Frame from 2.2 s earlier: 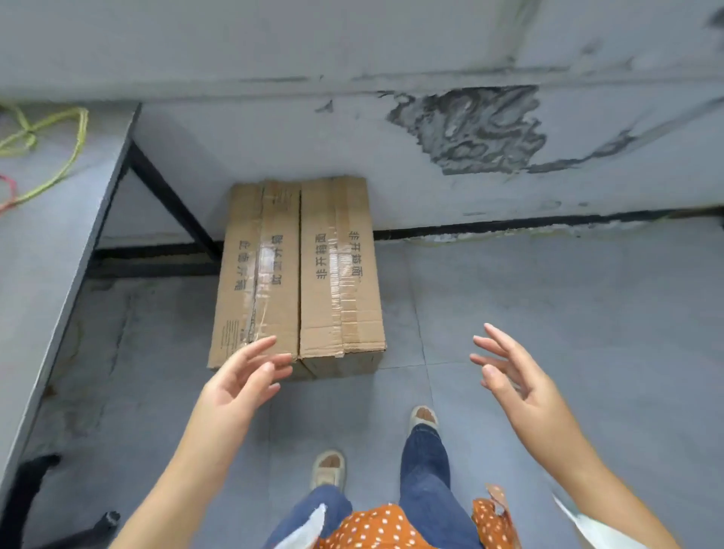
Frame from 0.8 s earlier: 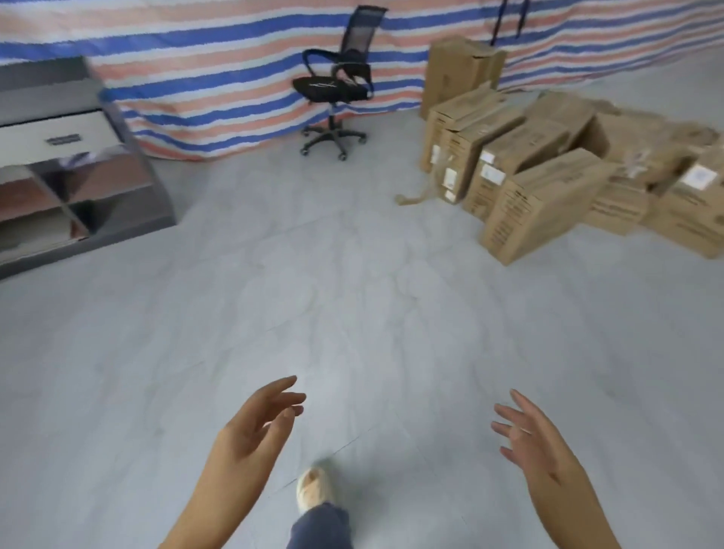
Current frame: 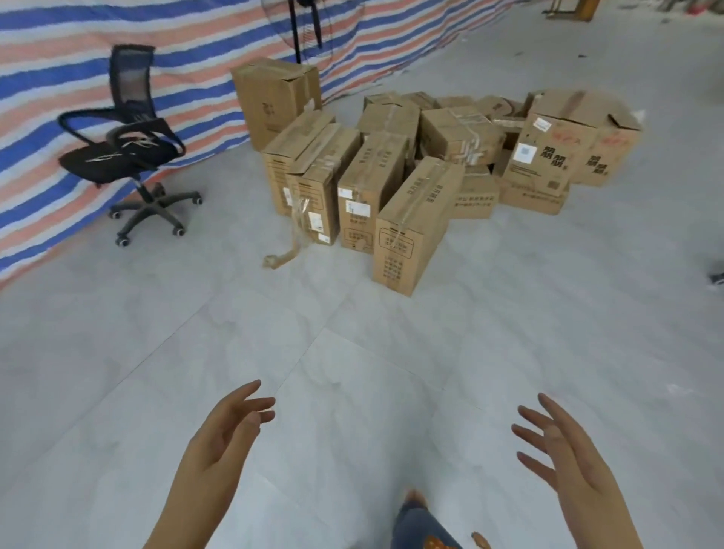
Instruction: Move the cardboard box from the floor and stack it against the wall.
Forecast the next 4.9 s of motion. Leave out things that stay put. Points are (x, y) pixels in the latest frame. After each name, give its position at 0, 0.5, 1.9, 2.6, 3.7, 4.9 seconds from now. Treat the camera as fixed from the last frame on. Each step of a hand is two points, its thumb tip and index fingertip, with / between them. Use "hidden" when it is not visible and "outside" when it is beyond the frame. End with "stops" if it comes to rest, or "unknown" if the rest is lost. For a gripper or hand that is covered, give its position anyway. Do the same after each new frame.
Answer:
long cardboard box with clear tape: (417, 222) (417, 222) (423, 201) (426, 183) (467, 85) (90, 443)
left hand: (252, 418)/(265, 386) (324, 203)/(337, 200) (389, 213)/(384, 218) (403, 164)/(402, 168) (438, 85)/(436, 96) outside/(85, 544)
right hand: (563, 450)/(532, 393) (513, 188)/(502, 199) (423, 227)/(428, 234) (446, 177)/(446, 182) (500, 89)/(500, 87) (128, 344)/(115, 344)

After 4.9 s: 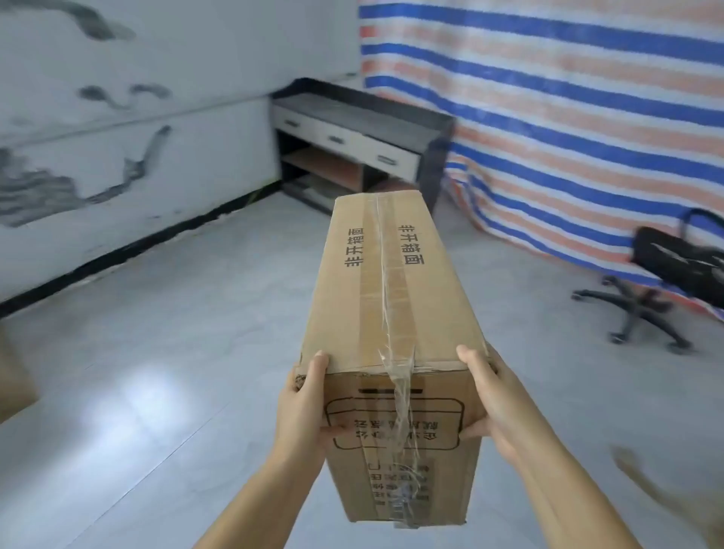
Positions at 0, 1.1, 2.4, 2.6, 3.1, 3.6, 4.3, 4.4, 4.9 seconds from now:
long cardboard box with clear tape: (390, 340) (61, 281) (9, 279) (15, 293) outside (4, 291) stops
left hand: (327, 354)/(332, 356) outside outside outside outside outside outside outside outside
right hand: (462, 345)/(462, 335) (57, 216)/(74, 223) (29, 254)/(27, 253) (47, 284)/(41, 281) (31, 286)/(27, 286) outside/(6, 254) outside outside outside/(5, 235)

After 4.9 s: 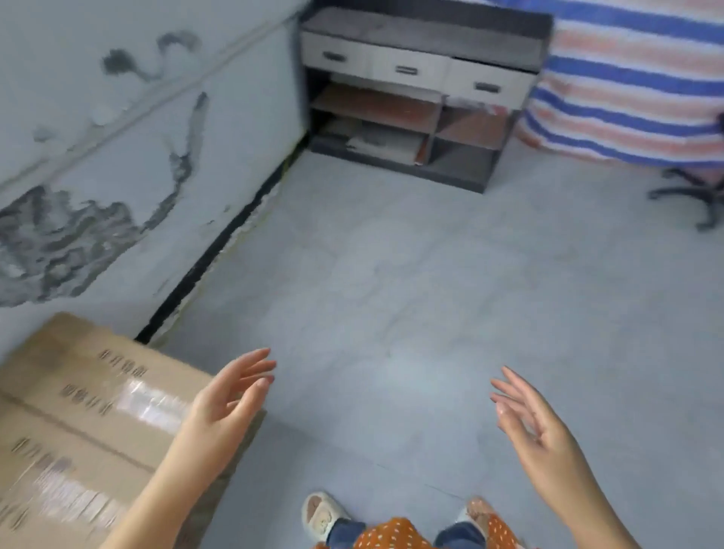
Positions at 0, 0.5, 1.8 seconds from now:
left hand: (274, 370)/(276, 352) (712, 451)/outside outside
right hand: (500, 408)/(499, 369) outside outside

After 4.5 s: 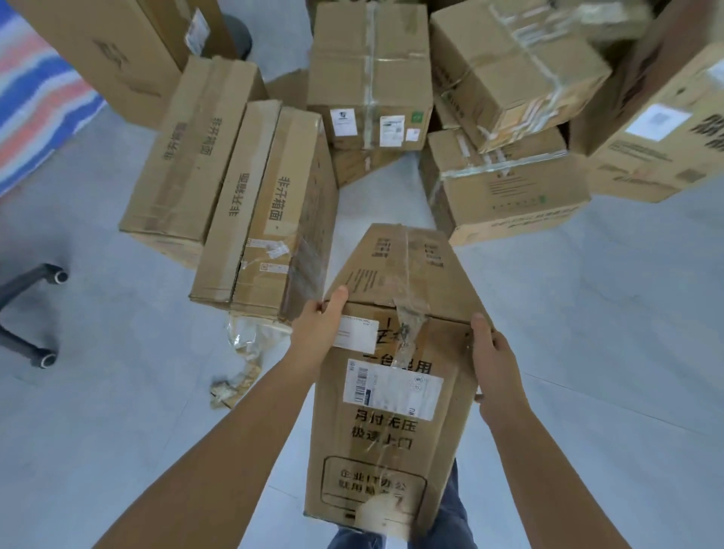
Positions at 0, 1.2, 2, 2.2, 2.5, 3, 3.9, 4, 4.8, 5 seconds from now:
cardboard box with white shipping labels: (394, 357) outside hidden hidden hidden hidden hidden hidden hidden hidden
right hand: (478, 312)/(466, 327) outside unknown

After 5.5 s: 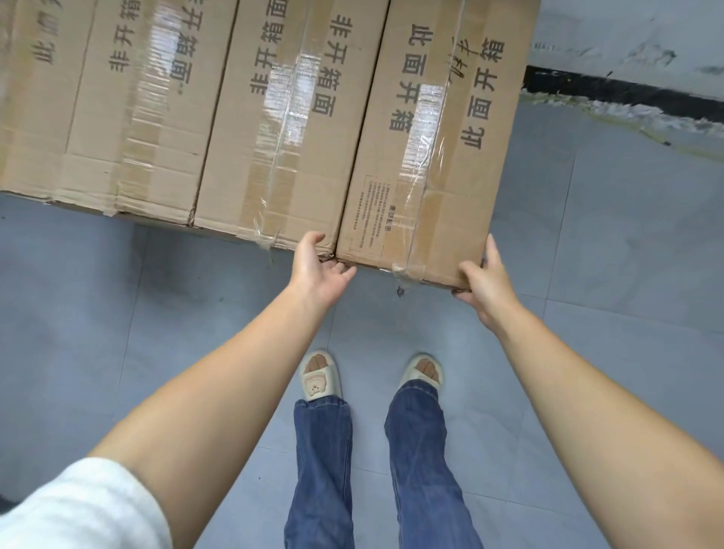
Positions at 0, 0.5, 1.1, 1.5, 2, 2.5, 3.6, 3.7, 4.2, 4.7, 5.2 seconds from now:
left hand: (330, 235)/(338, 252) (293, 387)/(322, 320) unknown
right hand: (463, 269)/(472, 231) (573, 401)/(564, 322) unknown

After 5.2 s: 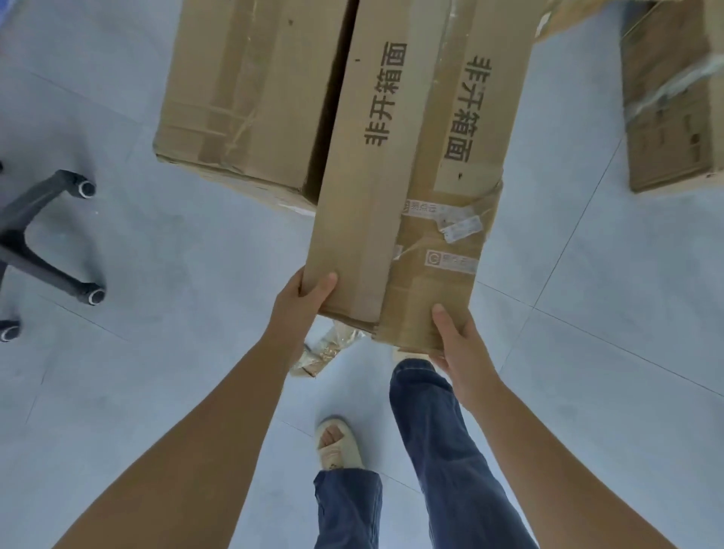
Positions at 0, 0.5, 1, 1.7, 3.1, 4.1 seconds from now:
cardboard box with loose flap and dangling tape: (419, 170) (441, 240) (425, 354) (694, 315) hidden outside
left hand: (336, 273)/(329, 264) (318, 312)/(316, 322) (316, 477)/(300, 415) unknown
right hand: (435, 303)/(441, 295) (622, 404)/(595, 368) (610, 543)/(584, 491) unknown

